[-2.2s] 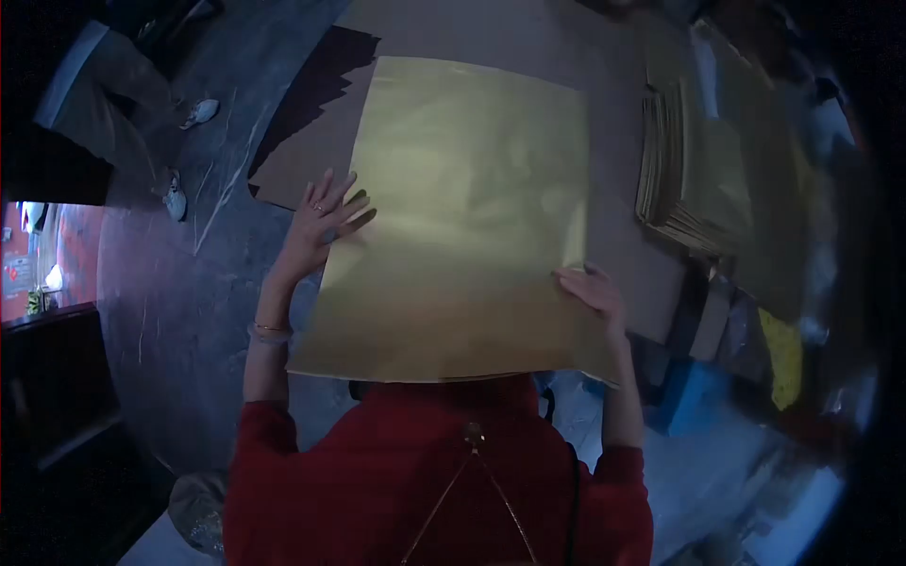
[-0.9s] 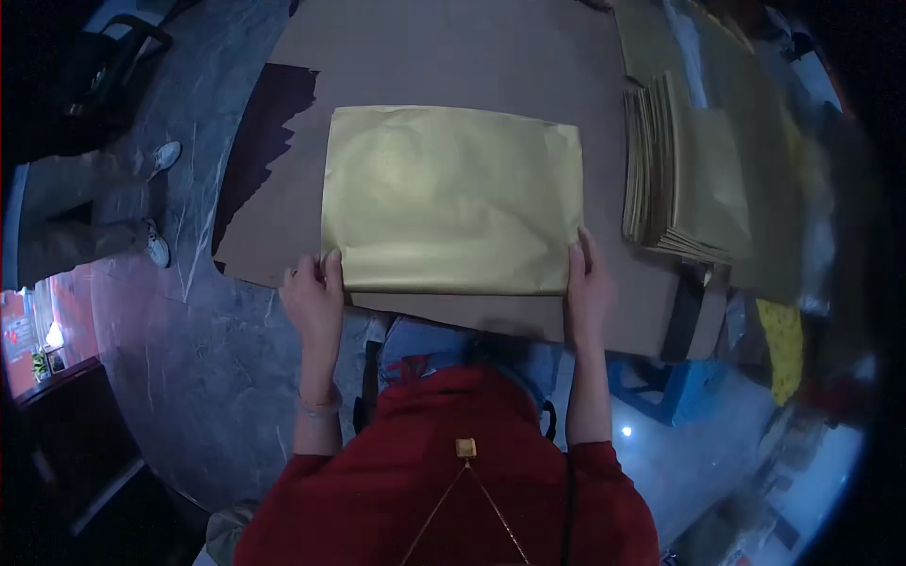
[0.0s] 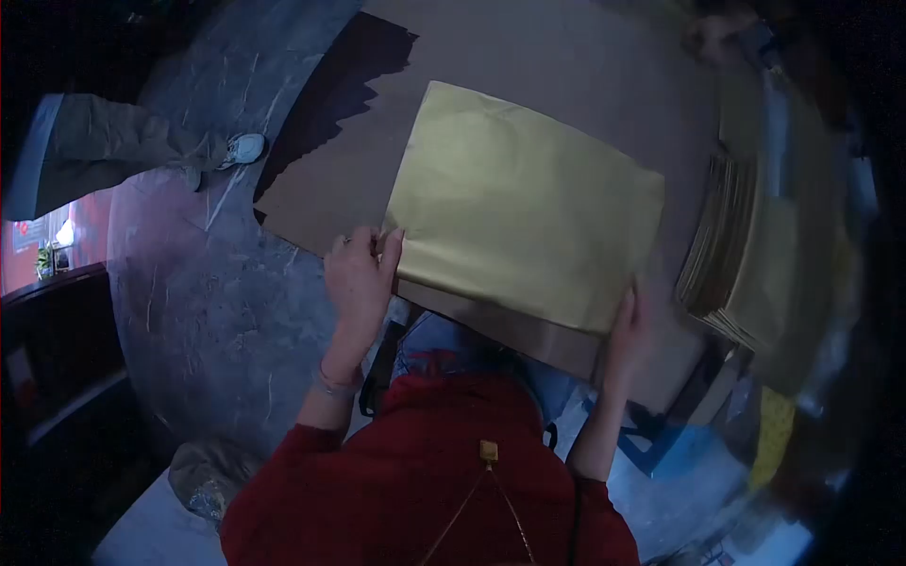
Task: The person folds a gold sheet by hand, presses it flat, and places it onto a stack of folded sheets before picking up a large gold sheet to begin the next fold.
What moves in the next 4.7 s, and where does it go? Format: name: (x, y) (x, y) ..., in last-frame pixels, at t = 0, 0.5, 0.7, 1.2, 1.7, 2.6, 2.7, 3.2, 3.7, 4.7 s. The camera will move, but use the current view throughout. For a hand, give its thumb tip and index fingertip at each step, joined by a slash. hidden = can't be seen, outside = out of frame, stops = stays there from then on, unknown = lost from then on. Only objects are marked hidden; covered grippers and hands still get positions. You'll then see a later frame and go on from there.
folded gold sheet: (521, 208) (520, 206) (525, 208) (523, 206) (524, 209) (539, 220) (538, 217) (533, 218) (536, 227) (529, 227)
left hand: (396, 235)/(377, 242) (398, 237)/(379, 242) (398, 234)/(376, 222) (537, 258)/(537, 204) unknown
right hand: (628, 294)/(637, 277) (627, 294)/(636, 276) (627, 295)/(637, 277) (625, 294)/(636, 275) (625, 295)/(635, 276) (567, 235)/(572, 198) (592, 230)/(602, 194) (632, 216)/(659, 190) (563, 230)/(589, 196) (631, 300)/(665, 280)

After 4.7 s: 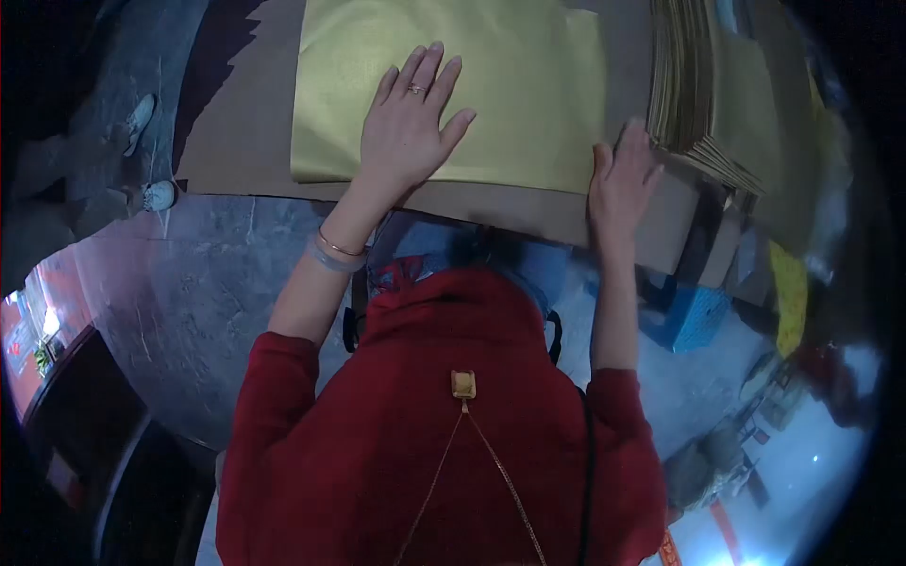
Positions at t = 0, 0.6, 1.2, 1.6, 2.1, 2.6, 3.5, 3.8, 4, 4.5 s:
folded gold sheet: (453, 88) (429, 85) (438, 85) (442, 75) (449, 78) (453, 76) (450, 80) (448, 82) (457, 82) (456, 83)
left hand: (470, 111)/(456, 60) (491, 137)/(490, 83) (405, 144)/(381, 96) (341, 146)/(297, 112) (409, 167)/(396, 118) (411, 165)/(397, 116) (422, 171)/(399, 118) stops

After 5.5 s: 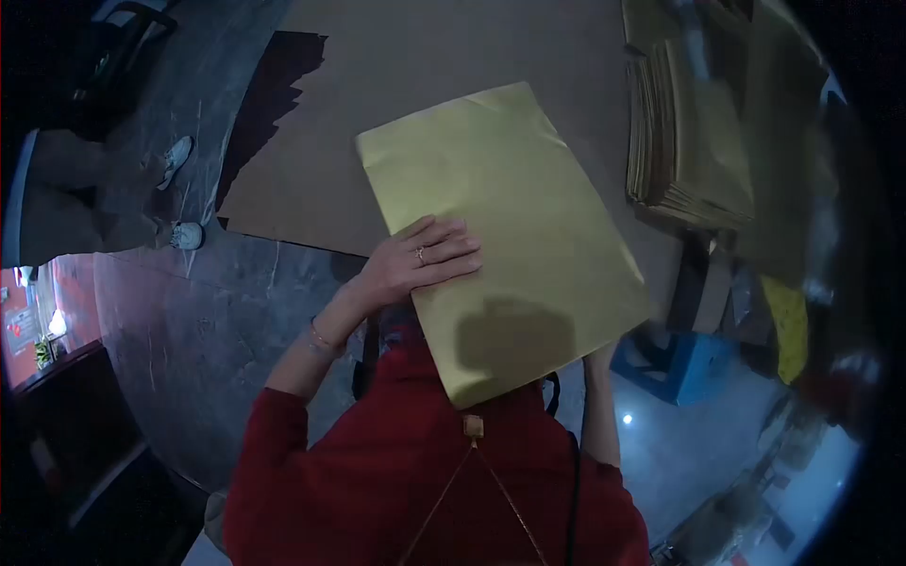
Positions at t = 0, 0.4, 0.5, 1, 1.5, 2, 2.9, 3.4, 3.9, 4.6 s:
folded gold sheet: (507, 238) (494, 253) (494, 248) (495, 185) (494, 182) (494, 181) (492, 178) (494, 178) (496, 181) (486, 180)
left hand: (441, 272)/(478, 257) (424, 269)/(465, 254) (413, 268)/(446, 235) (413, 257)/(408, 230) (410, 235)/(394, 240) (413, 235)/(393, 241) (441, 216)/(436, 131) (441, 214)/(433, 134) unknown
right hand: (593, 306)/(623, 278) (571, 291)/(543, 265) (565, 297)/(538, 271) (568, 228)/(570, 217) (575, 205)/(590, 189) (573, 205)/(579, 192) (574, 205)/(578, 188) (574, 206)/(576, 187) (555, 184)/(562, 157) (557, 158)/(567, 128)

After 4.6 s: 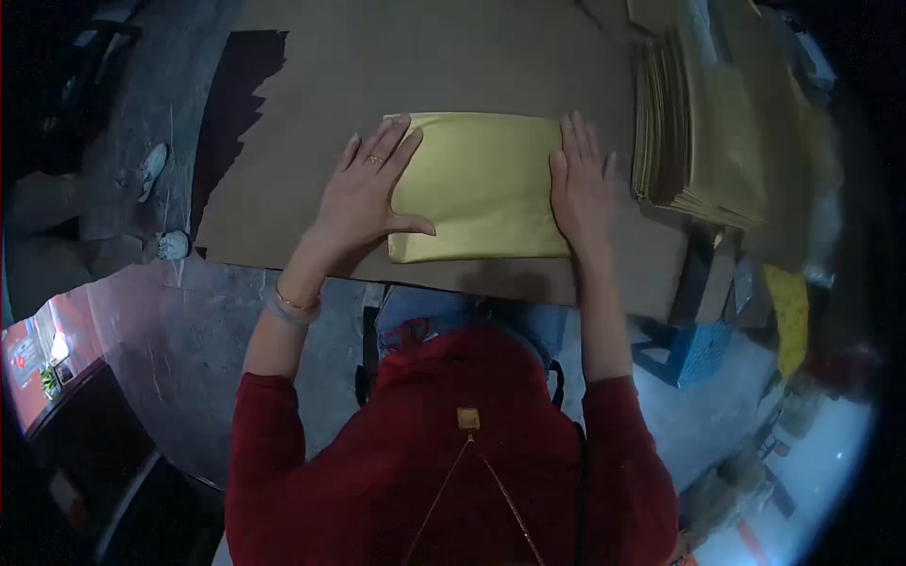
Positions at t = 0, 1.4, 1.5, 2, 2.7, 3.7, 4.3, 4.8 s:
folded gold sheet: (478, 185) (483, 193) (480, 195) (479, 188) (480, 187) (495, 188) (491, 187) (502, 191)
left hand: (431, 230)/(416, 134) (408, 231)/(420, 136) unknown
right hand: (557, 155)/(568, 120) (418, 291)/(396, 259) (430, 289)/(412, 254) (441, 288)/(421, 256) (440, 285)/(416, 255) (517, 296)/(527, 255) (543, 290)/(565, 255) (398, 247)/(414, 189)

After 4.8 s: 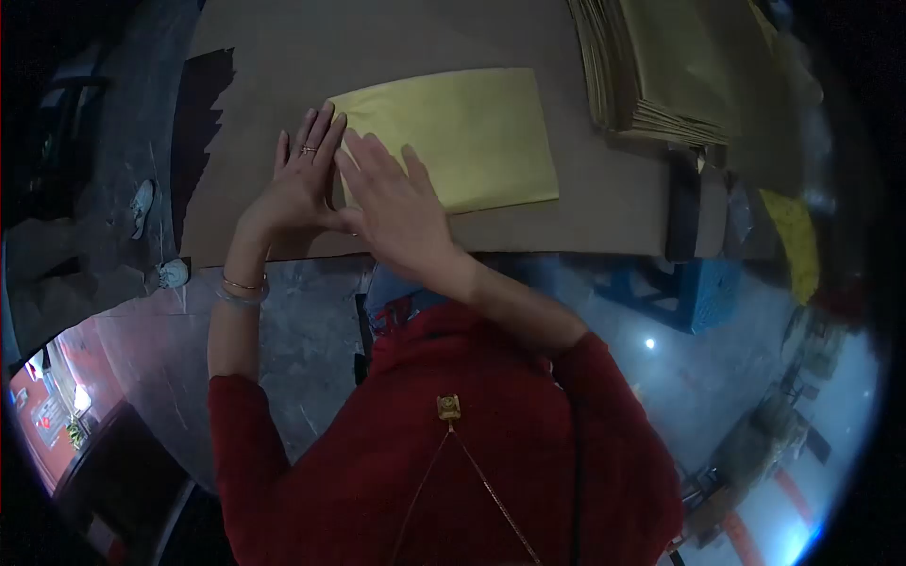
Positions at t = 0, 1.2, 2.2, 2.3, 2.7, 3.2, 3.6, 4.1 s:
folded gold sheet: (450, 144) (433, 135) (461, 161) (465, 153) (777, 39) (733, 71) (738, 86) (769, 97)
left hand: (350, 221)/(337, 118) (355, 237)/(331, 117) (383, 129)/(356, 115) (363, 144)/(335, 138) (531, 36)/outside (648, 55)/(613, 9) (651, 42)/(613, 1) (688, 46)/(678, 4)
right hand: (353, 214)/(356, 155) (479, 103)/(492, 66) (502, 232)/(482, 213) (480, 227)/(469, 210) (708, 126)/(725, 97) (726, 93)/(724, 82) (732, 95)/(734, 84) (747, 175)/(757, 156)

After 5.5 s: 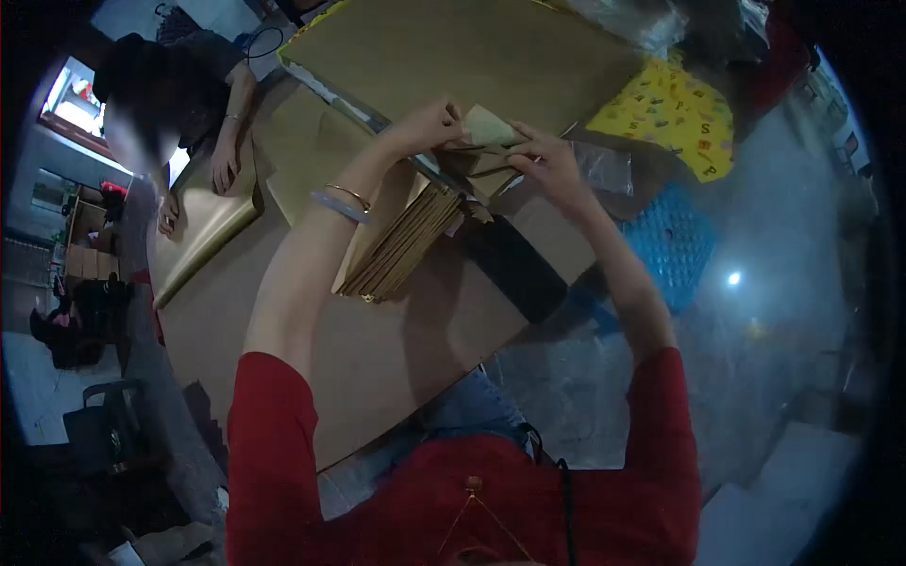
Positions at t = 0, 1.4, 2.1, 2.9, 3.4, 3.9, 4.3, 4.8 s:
large gold sheet: (460, 64) (461, 67) (465, 54) outside (138, 60) (95, 334) (127, 420) (220, 391)
left hand: (469, 132)/(458, 125) (474, 144)/(466, 142) (484, 116)/(472, 106) unknown
right hand: (512, 160)/(510, 153) (514, 153)/(509, 148) (515, 129)/(520, 117) outside unknown

